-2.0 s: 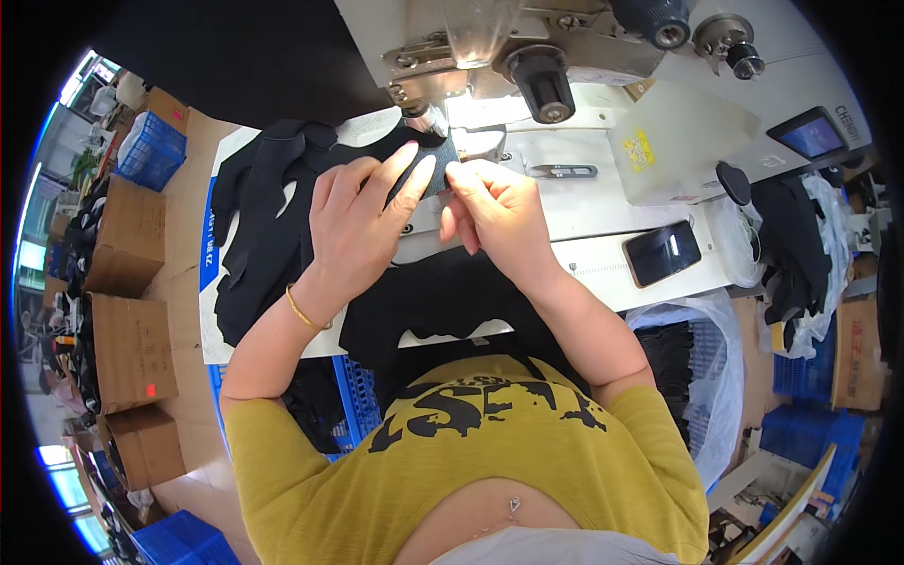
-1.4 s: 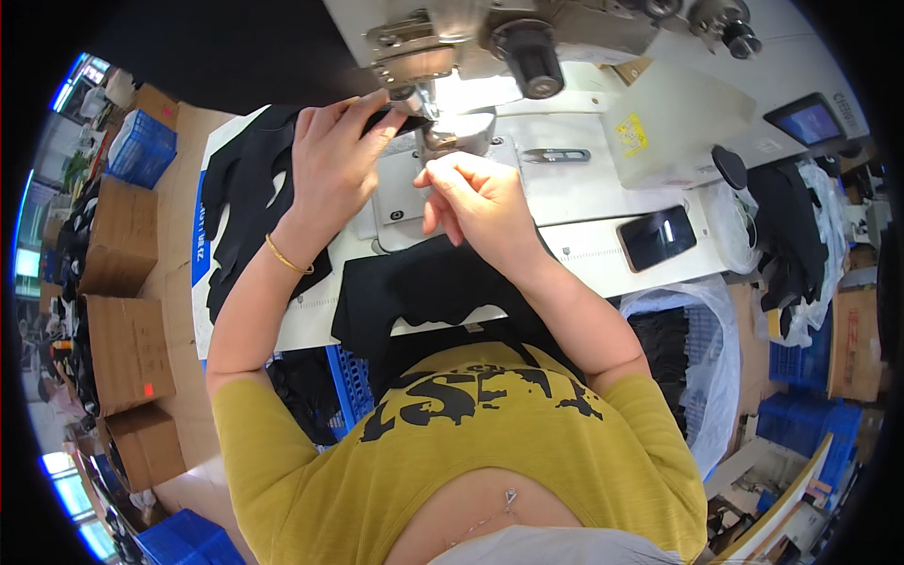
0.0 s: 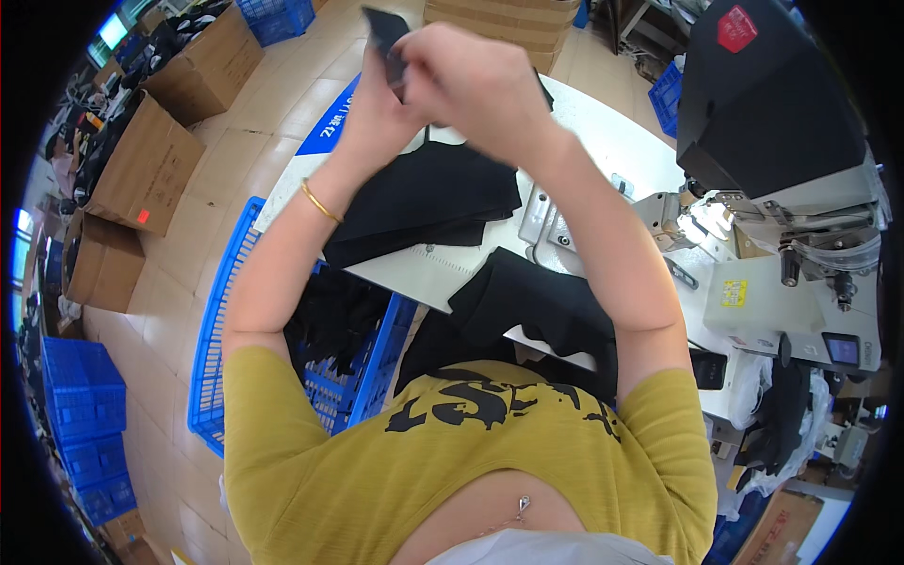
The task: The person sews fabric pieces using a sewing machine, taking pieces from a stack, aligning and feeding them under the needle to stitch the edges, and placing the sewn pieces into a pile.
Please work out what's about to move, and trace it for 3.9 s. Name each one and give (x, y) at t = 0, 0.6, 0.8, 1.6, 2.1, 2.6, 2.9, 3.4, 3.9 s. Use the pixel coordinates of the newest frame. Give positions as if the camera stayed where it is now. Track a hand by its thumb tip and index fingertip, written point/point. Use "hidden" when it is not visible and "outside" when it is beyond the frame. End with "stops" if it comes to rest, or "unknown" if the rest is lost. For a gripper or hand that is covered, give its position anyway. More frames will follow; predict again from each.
black fabric piece: (388, 42) (489, 125) (482, 101) (542, 97) stops
black fabric piece: (540, 299) (540, 299) (540, 299) (608, 321) (603, 234) (612, 219) (616, 228) (626, 188) (601, 162)
left hand: (437, 95)/(398, 34) (430, 165)/(414, 129) (449, 153)/(449, 126) (647, 302)/(645, 292) (651, 219)/(648, 214) (658, 204)/(655, 195) (645, 201)/(647, 187) (627, 260)/(651, 252) (640, 215)/(660, 211)
right hand: (423, 70)/(421, 53) (609, 154)/(609, 151) (605, 270)/(627, 251) (664, 321)/(657, 316) (660, 273)/(638, 278) (664, 256)/(640, 261) (667, 274)/(644, 279) (664, 262)/(641, 271) (657, 249)/(639, 248)

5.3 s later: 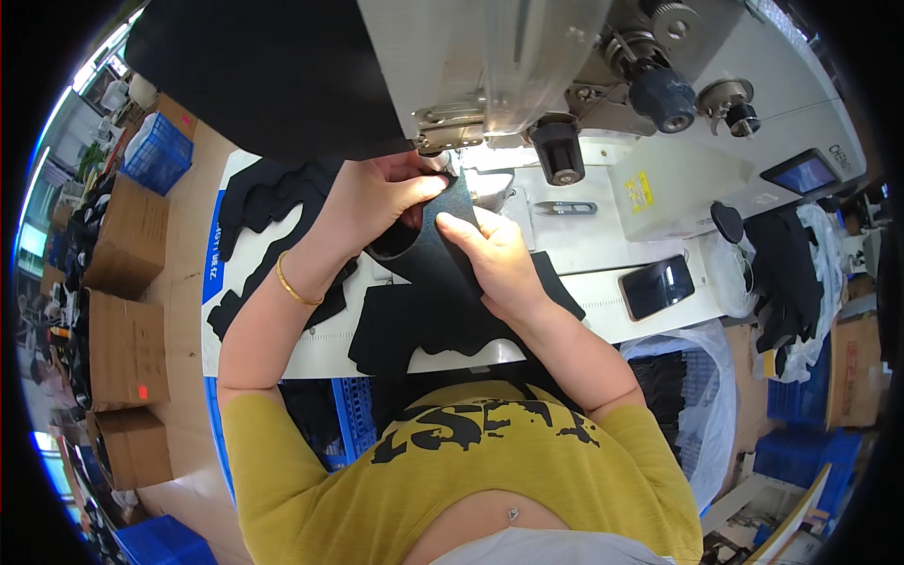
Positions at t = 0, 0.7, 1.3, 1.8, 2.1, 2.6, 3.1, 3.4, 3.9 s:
black fabric piece: (431, 261) (423, 208) (360, 162) (377, 207) (293, 245) (260, 286) stops
black fabric piece: (424, 322) (424, 322) (424, 322) (424, 322) (459, 304) (414, 229) (416, 216) (404, 189) (361, 182)
left hand: (442, 182)/(442, 173) (429, 253)/(448, 231) (417, 191)/(433, 171) (363, 151)/(363, 164) (275, 202)/(265, 187) (434, 175)/(436, 179) (419, 169)/(404, 169) (434, 269)/(453, 253) (426, 211)/(440, 192)
right hand: (443, 219)/(424, 215) (468, 228)/(459, 256) (469, 223)/(453, 237) (522, 282)/(545, 254) (543, 270)/(551, 256) (464, 233)/(456, 247) (465, 237)/(454, 259) (473, 252)/(461, 274) (462, 223)/(446, 235)

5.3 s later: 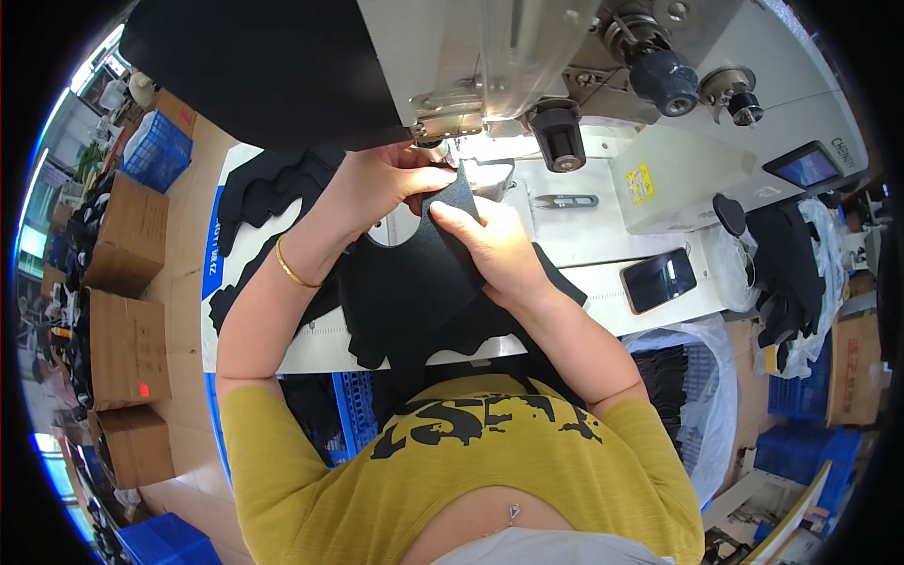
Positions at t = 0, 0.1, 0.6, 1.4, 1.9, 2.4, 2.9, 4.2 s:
black fabric piece: (410, 280) (412, 285) (397, 224) (326, 177) (354, 199) (352, 188) (265, 202) (257, 282)
black fabric piece: (436, 315) (436, 315) (436, 315) (436, 315) (436, 315) (436, 315) (454, 337) (415, 197)
left hand: (452, 173)/(447, 171) (450, 174)/(445, 172) (427, 273)/(453, 243) (408, 195)/(437, 169) (335, 150)/(355, 165) (337, 148)/(358, 187) (231, 198)/(227, 207) (426, 259)/(438, 248)
right hand: (434, 207)/(422, 209) (440, 210)/(428, 214) (471, 237)/(465, 268) (467, 220)/(455, 238) (513, 276)/(538, 250) (517, 279)/(540, 247) (551, 296)/(549, 276) (476, 258)/(464, 276)

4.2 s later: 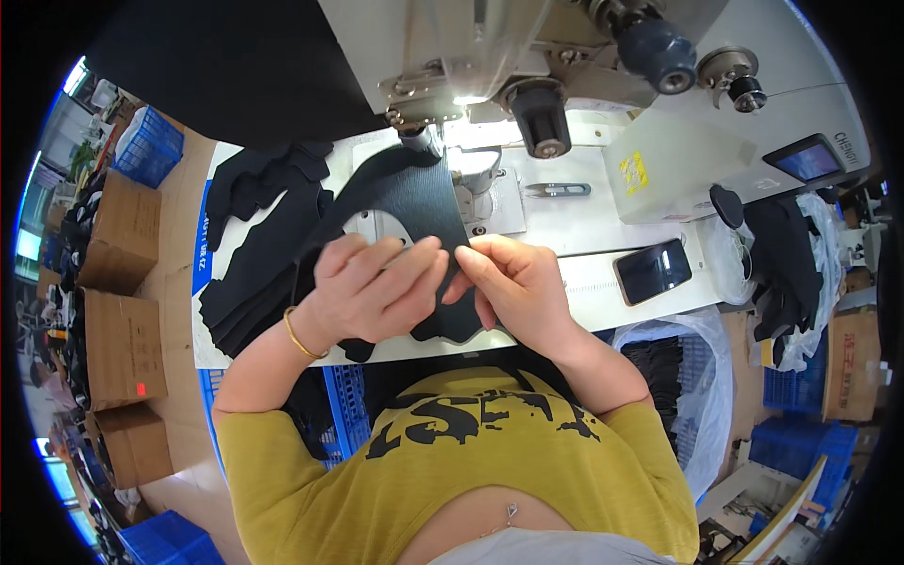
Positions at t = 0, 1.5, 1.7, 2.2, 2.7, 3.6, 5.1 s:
black fabric piece: (398, 186) (380, 212) (395, 236) (412, 260) (413, 253) (314, 159) (254, 268)
black fabric piece: (452, 318) (452, 318) (452, 318) (452, 318) (452, 318) (452, 318) (396, 217)
left hand: (413, 250)/(424, 239) (348, 195)/(350, 195) (374, 192)/(368, 174) (421, 156)/(425, 151) (404, 185)/(400, 158) (395, 185)/(416, 157) (423, 162)/(429, 158)
right hand: (464, 249)/(452, 267) (425, 286)/(418, 257) (442, 256)/(460, 250) (447, 205)/(445, 224) (459, 227)/(451, 248) (450, 198)/(437, 213) (460, 214)/(448, 229)

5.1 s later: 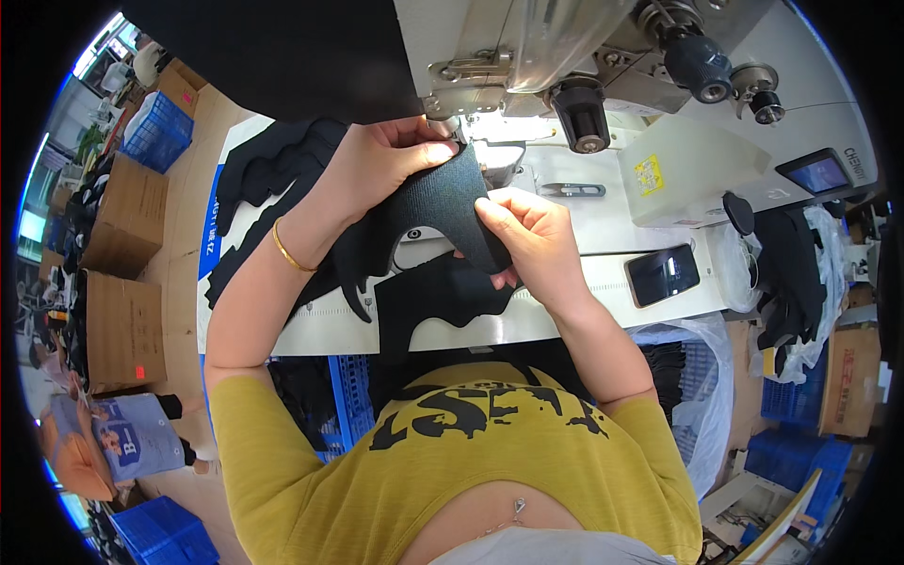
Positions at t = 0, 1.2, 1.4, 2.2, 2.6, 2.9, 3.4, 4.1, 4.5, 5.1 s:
black fabric piece: (417, 205) (382, 151) (366, 149) (409, 221) (426, 258) (428, 249) (418, 246) (411, 173) (334, 167) (406, 188)
left hand: (446, 152)/(451, 148) (436, 197)/(451, 177) (432, 173)/(446, 153) (379, 189)/(377, 155) (436, 160)/(441, 150) (458, 154)/(452, 156) (448, 153)/(449, 148) (423, 219)/(447, 187) (410, 173)/(442, 145) (432, 229)/(419, 143)
right hand: (482, 204)/(468, 219) (467, 180)/(451, 203) (467, 190)/(451, 204) (443, 283)/(442, 266) (471, 263)/(465, 250) (474, 253)/(457, 241) (477, 244)/(460, 259) (471, 185)/(455, 216) (468, 196)/(451, 221) (535, 266)/(560, 248)

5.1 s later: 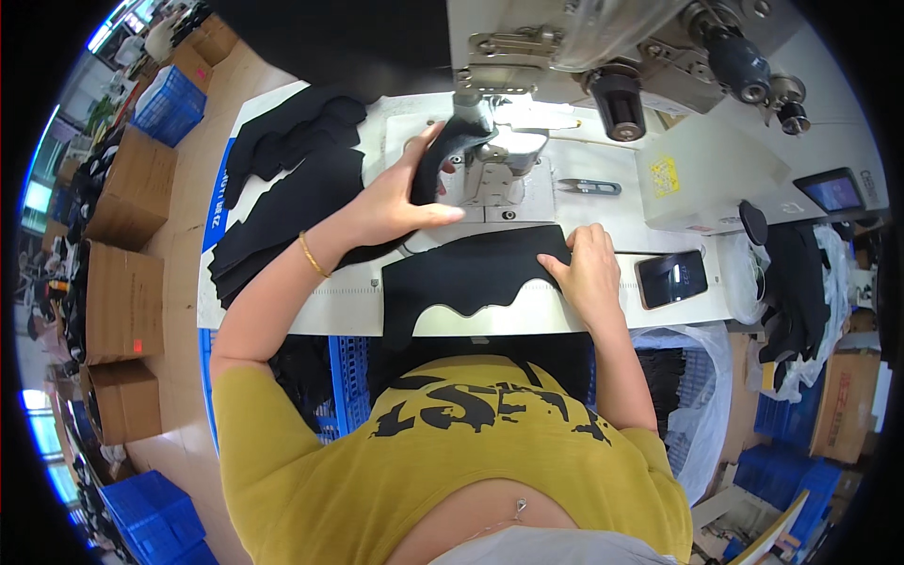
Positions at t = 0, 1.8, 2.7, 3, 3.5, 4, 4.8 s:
black fabric piece: (428, 167) (296, 211) stops
black fabric piece: (473, 268) (434, 158) (347, 170) (335, 187) (454, 232) (438, 231) (452, 184)
left hand: (448, 213)/(441, 125) (450, 222)/(475, 213) (445, 136)/(459, 121) (429, 179)/(423, 134) (434, 162)/(430, 132) (479, 132)/(476, 140) (445, 242)/(476, 212)
right hand: (546, 259)/(573, 243) (496, 206)/(480, 227) (469, 191)/(454, 212) (443, 265)/(441, 243) (480, 242)/(478, 238) (483, 194)/(471, 209) (504, 213)/(496, 249)

